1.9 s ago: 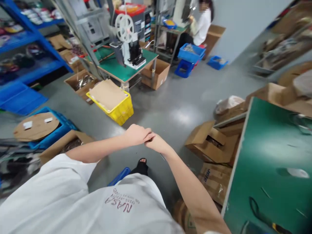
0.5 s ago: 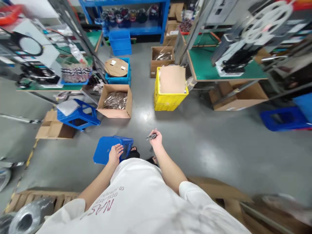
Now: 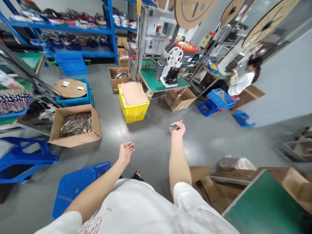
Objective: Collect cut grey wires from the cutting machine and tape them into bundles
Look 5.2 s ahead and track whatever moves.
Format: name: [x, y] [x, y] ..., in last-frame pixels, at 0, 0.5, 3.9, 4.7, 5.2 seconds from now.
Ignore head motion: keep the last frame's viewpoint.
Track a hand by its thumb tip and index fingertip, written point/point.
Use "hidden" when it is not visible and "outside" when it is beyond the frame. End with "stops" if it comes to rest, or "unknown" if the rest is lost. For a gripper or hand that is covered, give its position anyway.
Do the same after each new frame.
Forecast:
bundle of cut grey wires: [175, 127] [165, 135] hidden [106, 150] outside
left hand: [125, 144]/[131, 143] [126, 133]/[133, 131] [109, 145]/[106, 126] [122, 181]/[126, 185] outside/[139, 231]
right hand: [178, 122]/[181, 123] [143, 135]/[146, 134] unknown

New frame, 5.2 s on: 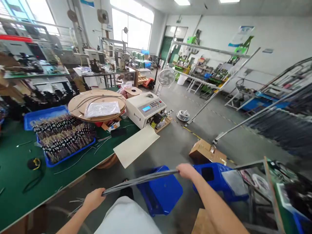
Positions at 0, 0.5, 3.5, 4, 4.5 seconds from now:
bundle of cut grey wires: [141, 179] [144, 148] hidden hidden hidden
left hand: [103, 192]/[105, 193] [122, 165]/[121, 166] [221, 78]/[221, 79] [223, 83]/[220, 84] [214, 83]/[212, 85]
right hand: [179, 170]/[178, 172] [172, 132]/[172, 133] [219, 108]/[217, 110] [220, 85]/[217, 86] [220, 82]/[218, 82]

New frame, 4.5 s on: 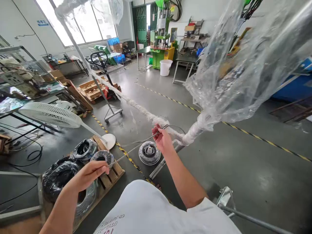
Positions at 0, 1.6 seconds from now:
long grey feed wire: [139, 144] [121, 168]
left hand: [108, 166]/[107, 172] [123, 185]/[126, 186]
right hand: [158, 129]/[156, 125] [115, 184]/[112, 176]

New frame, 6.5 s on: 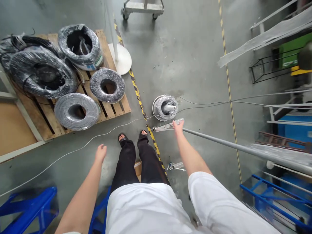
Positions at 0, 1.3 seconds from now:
long grey feed wire: [146, 118] [165, 100]
left hand: [112, 143]/[112, 141] [144, 128]/[143, 131]
right hand: [174, 120]/[181, 115] [187, 75]/[185, 79]

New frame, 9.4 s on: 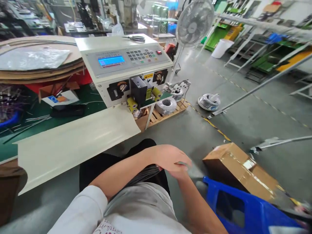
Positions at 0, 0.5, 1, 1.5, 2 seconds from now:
bundle of cut grey wires: [149, 173] [143, 169] [144, 170] [133, 176] [130, 177]
left hand: [185, 167]/[186, 167] [168, 148]/[163, 149] [153, 151]/[155, 140] [109, 133]/[101, 121] [109, 130]/[102, 121]

